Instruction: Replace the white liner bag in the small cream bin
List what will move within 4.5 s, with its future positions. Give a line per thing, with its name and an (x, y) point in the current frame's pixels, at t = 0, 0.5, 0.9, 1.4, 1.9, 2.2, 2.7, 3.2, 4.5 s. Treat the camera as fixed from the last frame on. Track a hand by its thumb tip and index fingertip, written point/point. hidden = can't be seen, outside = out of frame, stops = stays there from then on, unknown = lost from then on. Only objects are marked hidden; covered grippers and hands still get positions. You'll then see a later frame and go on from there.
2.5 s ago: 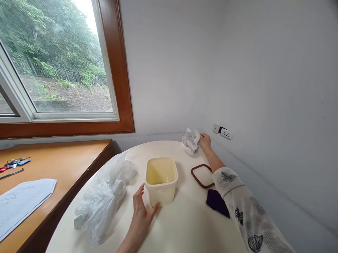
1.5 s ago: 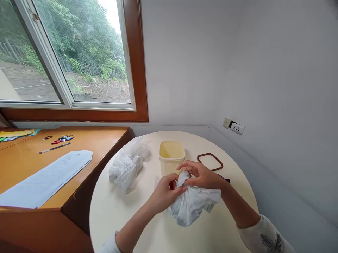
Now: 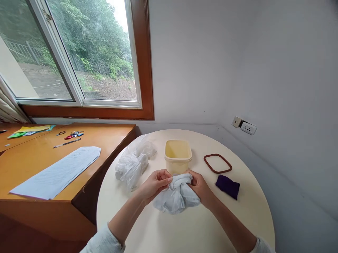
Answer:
white plastic liner bag: (176, 195) (172, 196) (173, 196) (169, 198) (170, 199) (172, 201) (169, 187) (167, 183) (179, 176)
left hand: (174, 178)/(172, 181) (175, 175)/(172, 181) (170, 175)/(167, 182) (175, 174)/(171, 180) (173, 176)/(173, 181) (181, 183)/(181, 186) (162, 167)/(165, 167) (163, 158)/(164, 159) (171, 166)/(173, 159)
right hand: (181, 185)/(186, 183) (180, 183)/(182, 183) (180, 183)/(182, 182) (179, 182)/(183, 183) (181, 185)/(184, 183) (181, 182)/(187, 183) (190, 178)/(187, 187) (190, 180)/(191, 187) (203, 152)/(195, 154)

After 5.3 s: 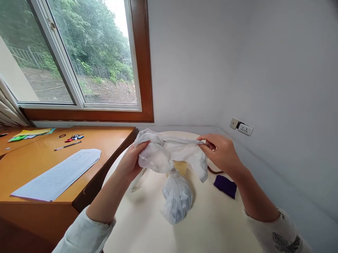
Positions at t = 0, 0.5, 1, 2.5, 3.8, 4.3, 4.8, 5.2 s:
white plastic liner bag: (172, 169) (168, 162) (165, 154) (166, 139) (174, 137) (173, 140) (172, 138) (170, 140)
left hand: (151, 142)/(153, 140) (175, 157)/(175, 143) (176, 134)/(177, 133) (162, 112)/(166, 99) (173, 133)/(175, 136) (179, 144)/(178, 143) (176, 141)/(176, 139) (174, 139)/(173, 139)
right hand: (203, 142)/(199, 143) (185, 127)/(181, 125) (182, 158)/(173, 149) (173, 151)/(172, 154) (185, 138)/(182, 139) (186, 150)/(184, 149) (179, 156)/(175, 154) (178, 152)/(178, 152)

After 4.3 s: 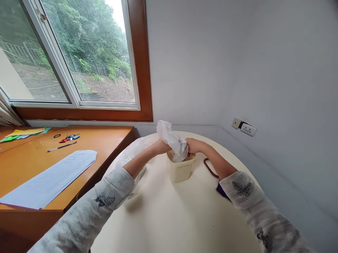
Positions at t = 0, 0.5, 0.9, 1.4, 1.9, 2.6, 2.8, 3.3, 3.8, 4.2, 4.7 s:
white plastic liner bag: (173, 143) (172, 140) (170, 142) (170, 135) (174, 140) (176, 138) (174, 135) (180, 162) (179, 177) (178, 177) (181, 161)
left hand: (179, 147)/(179, 146) (176, 144)/(177, 142) (173, 142)/(173, 142) (174, 134)/(178, 130) (175, 136)/(175, 135) (153, 128)/(161, 126) (141, 129)/(145, 122) (136, 157)/(140, 148) (148, 179)/(146, 165) (157, 184)/(164, 165) (164, 152)/(167, 149)
right hand: (187, 153)/(185, 152) (179, 159)/(175, 157) (178, 156)/(178, 155) (180, 127)/(174, 132) (178, 136)/(175, 138) (191, 130)/(190, 130) (205, 126)/(206, 126) (232, 149)/(233, 155) (217, 163)/(217, 165) (191, 187)/(192, 167) (203, 150)/(199, 149)

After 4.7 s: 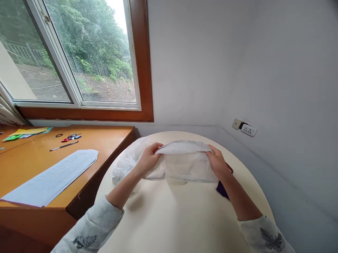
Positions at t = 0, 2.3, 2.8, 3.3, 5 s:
white plastic liner bag: (182, 160) hidden (180, 174) (179, 177) (181, 183)

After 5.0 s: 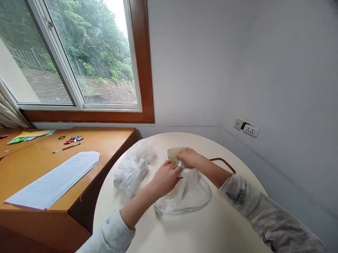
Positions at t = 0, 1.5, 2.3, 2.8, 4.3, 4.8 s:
small cream bin: (180, 169) (180, 169) (180, 169) (180, 169) (181, 173) (181, 178)
left hand: (182, 177)/(182, 176) (173, 176)/(175, 173) (166, 173)/(163, 160) (162, 169)/(154, 174) (163, 151)/(169, 147) unknown
right hand: (180, 165)/(181, 166) (184, 179)/(178, 167) (193, 172)/(197, 156) (201, 164)/(202, 167) unknown

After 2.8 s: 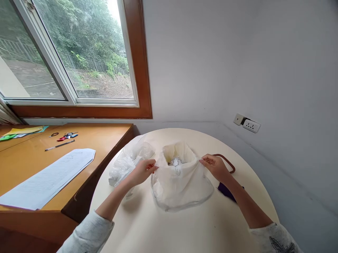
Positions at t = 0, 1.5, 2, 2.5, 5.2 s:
white plastic liner bag: (180, 178) (180, 184) (180, 189) (180, 194) (180, 194)
small cream bin: (177, 167) (179, 171) (179, 176) (179, 182) (179, 182)
left hand: (159, 167)/(151, 172) (160, 148)/(167, 144) unknown

